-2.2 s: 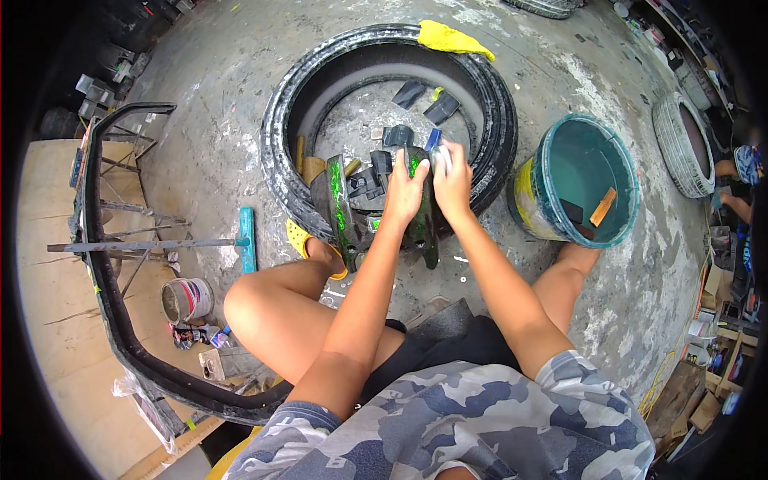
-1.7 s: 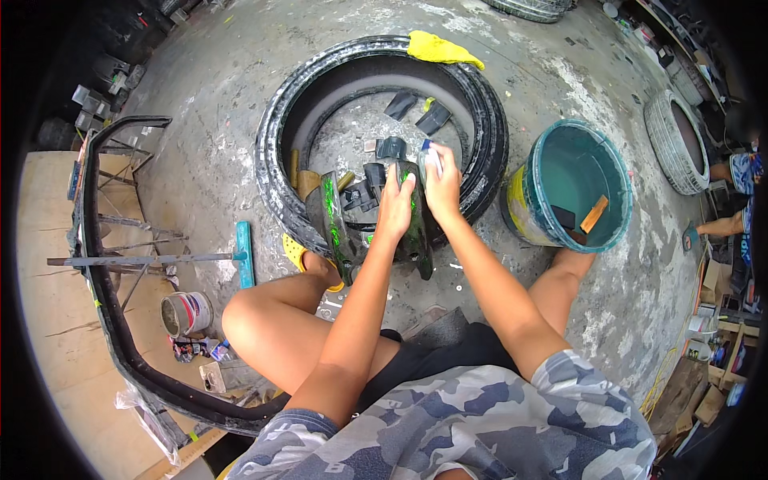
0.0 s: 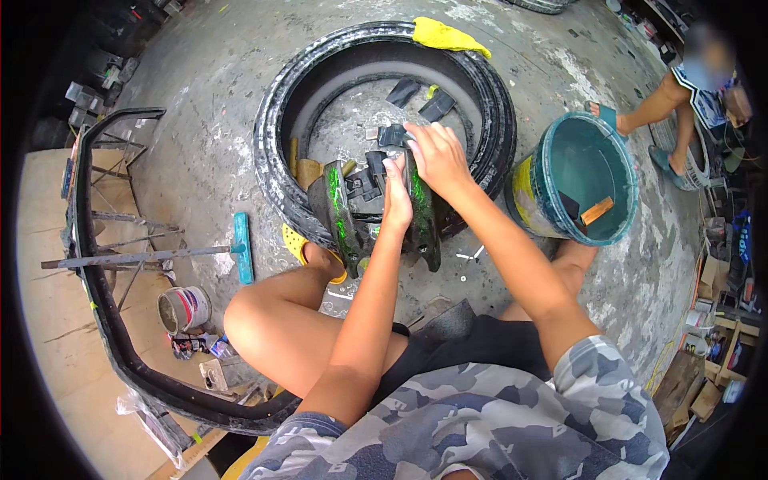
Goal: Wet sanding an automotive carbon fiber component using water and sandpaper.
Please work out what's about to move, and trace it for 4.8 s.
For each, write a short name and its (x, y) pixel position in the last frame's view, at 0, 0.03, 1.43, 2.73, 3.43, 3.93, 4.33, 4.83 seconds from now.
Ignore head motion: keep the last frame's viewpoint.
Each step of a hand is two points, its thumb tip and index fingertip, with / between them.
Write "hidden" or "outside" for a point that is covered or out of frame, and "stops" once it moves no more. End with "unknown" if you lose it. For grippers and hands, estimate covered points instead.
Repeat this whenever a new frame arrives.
small white-grey sandpaper block: (416, 140) (417, 143) (420, 194) (421, 144) (439, 151) (437, 147) (450, 152) (457, 164)
left hand: (383, 160)/(413, 150) (382, 161)/(415, 151) (378, 163)/(401, 157) (412, 165)/(404, 160) stops
right hand: (416, 157)/(411, 137) (416, 157)/(411, 137) (417, 193)/(411, 172) (415, 139)/(412, 126) (432, 145)/(426, 133) (433, 144)/(430, 132) (448, 152)/(447, 140) (464, 151)/(455, 144)

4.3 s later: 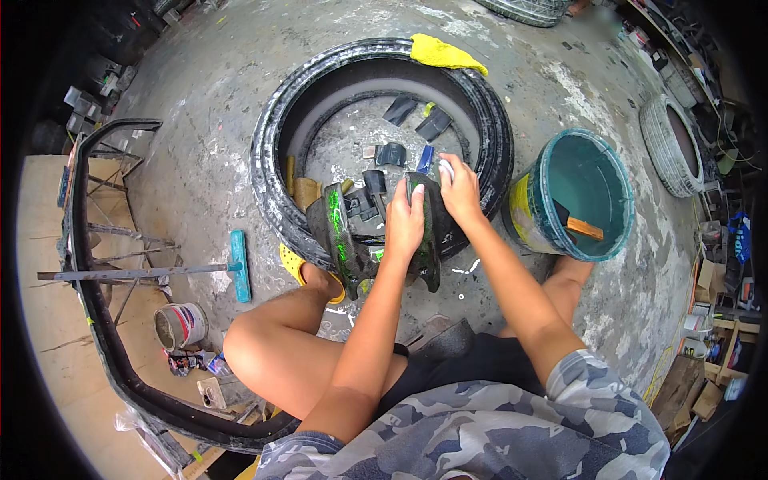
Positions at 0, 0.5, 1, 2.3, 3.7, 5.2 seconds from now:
small white-grey sandpaper block: (445, 172) (452, 183) (446, 192) (436, 192) (442, 175) (434, 168)
right hand: (443, 171)/(442, 160) (459, 170)/(451, 163) (441, 184)/(443, 172) (434, 191)/(438, 177) (446, 178)/(448, 165) (431, 174)/(434, 162)

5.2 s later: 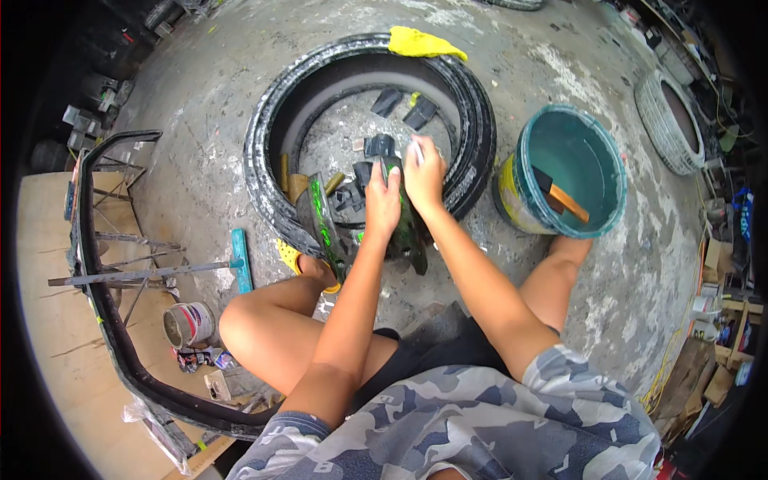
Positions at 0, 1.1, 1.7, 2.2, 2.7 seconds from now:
small white-grey sandpaper block: (415, 154) (423, 165) (418, 163) (424, 165) (472, 148)
left hand: (394, 168)/(387, 165) (393, 173)/(386, 168) (391, 171)/(388, 170) (395, 170)/(388, 164) (410, 205)/(387, 176)
right hand: (412, 159)/(415, 148) (420, 159)/(421, 149) (417, 156)/(419, 146) (421, 166)/(423, 156) (466, 143)/(477, 129)

